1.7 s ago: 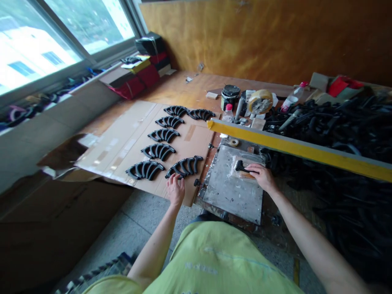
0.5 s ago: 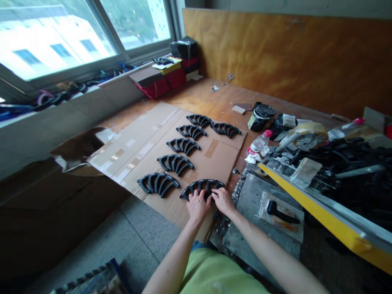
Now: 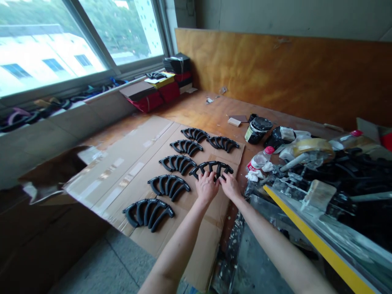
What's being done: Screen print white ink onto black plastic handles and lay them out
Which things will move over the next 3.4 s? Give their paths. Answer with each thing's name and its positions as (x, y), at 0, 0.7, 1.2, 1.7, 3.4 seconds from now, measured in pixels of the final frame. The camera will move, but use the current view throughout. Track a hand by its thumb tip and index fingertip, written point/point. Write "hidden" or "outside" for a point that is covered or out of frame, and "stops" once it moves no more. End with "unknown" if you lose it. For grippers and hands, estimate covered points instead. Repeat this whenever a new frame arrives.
bunch of black plastic handles: (211, 169) (215, 157) stops
left hand: (218, 180)/(216, 176) (216, 168)/(215, 161) (256, 217)/(254, 205) (281, 266)/(274, 244) unknown
right hand: (221, 178)/(222, 174) (224, 177)/(223, 169) (294, 264)/(289, 246) unknown

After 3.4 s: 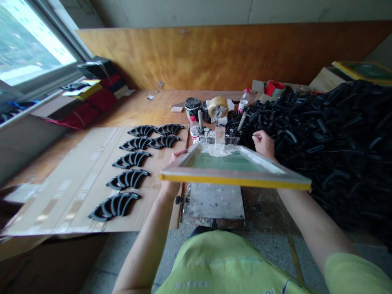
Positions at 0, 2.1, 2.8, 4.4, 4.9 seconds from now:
yellow-edged screen printing frame: hidden (224, 184) (218, 186) (231, 150) (231, 150)
small wooden squeegee: (220, 136) (220, 136) (220, 169) (224, 137) (224, 137)
right hand: (247, 141)/(246, 136) (247, 153)/(243, 144) (224, 172)/(222, 175) (287, 158)/(288, 156) (232, 175)/(227, 171)

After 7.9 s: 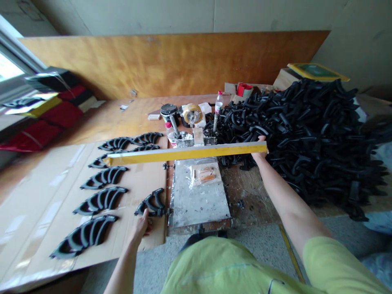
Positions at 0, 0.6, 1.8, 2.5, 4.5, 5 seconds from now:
yellow-edged screen printing frame: (191, 152) (191, 152) (199, 186) (199, 189) (195, 151) (195, 151)
small wooden squeegee: (198, 136) (198, 136) (198, 136) (192, 175) (186, 141) (186, 141)
black plastic handle: hidden hidden hidden hidden (282, 131) (199, 177)
left hand: (148, 210)/(151, 222) (147, 200)/(150, 208) (157, 177)/(166, 178) (173, 191)/(173, 187) unknown
right hand: (251, 144)/(256, 138) (258, 134)/(260, 127) (227, 152)/(222, 148) (203, 175)/(201, 178) (269, 131)/(268, 131) (207, 178)/(204, 175)

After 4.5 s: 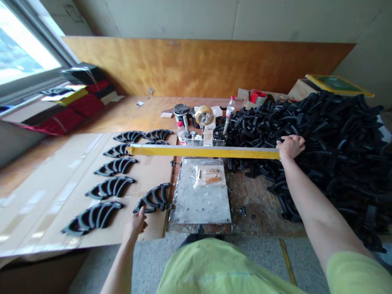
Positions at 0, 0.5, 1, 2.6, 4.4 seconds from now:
yellow-edged screen printing frame: (205, 152) (205, 152) (204, 183) (219, 151) (209, 187)
black plastic handle: (295, 142) (205, 178) hidden (202, 175) hidden
right hand: (281, 141)/(280, 140) (212, 179)/(209, 177) unknown

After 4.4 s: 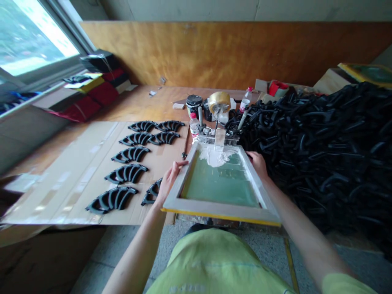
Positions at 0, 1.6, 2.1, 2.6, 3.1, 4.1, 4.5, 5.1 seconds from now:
yellow-edged screen printing frame: (219, 180) (235, 148) (225, 147) stops
bunch of black plastic handles: (153, 193) (153, 193) (153, 193) (155, 190) (154, 188) (165, 151) stops
black plastic handle: hidden (219, 168) (180, 191) (147, 214) (149, 214) (153, 214) (151, 208) (148, 201)
left hand: (178, 163)/(187, 165) (178, 140)/(186, 139) (177, 189)/(187, 193) (145, 210)/(153, 221) (157, 198)/(155, 197) unknown
right hand: (245, 154)/(242, 147) (240, 156)/(239, 154) (187, 194)/(187, 190) (168, 187)/(172, 183) (165, 191)/(163, 184) (163, 158)/(164, 157) unknown

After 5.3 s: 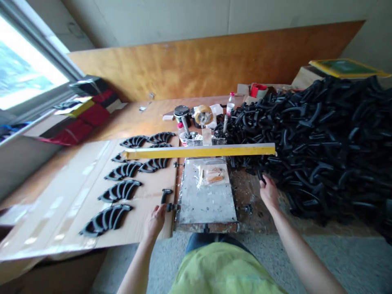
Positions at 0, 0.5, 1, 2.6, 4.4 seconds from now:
yellow-edged screen printing frame: (202, 150) (202, 150) (202, 174) (203, 186) (202, 184)
black plastic handle: (262, 176) (207, 173) hidden hidden hidden
left hand: (163, 209)/(167, 207) (160, 203)/(159, 197) (152, 163)/(169, 164) (165, 176)/(174, 174) (161, 177)/(174, 177)
right hand: (261, 181)/(260, 175) (216, 178)/(209, 173) (241, 153)/(237, 150) (217, 144)/(215, 135) (233, 162)/(228, 159)

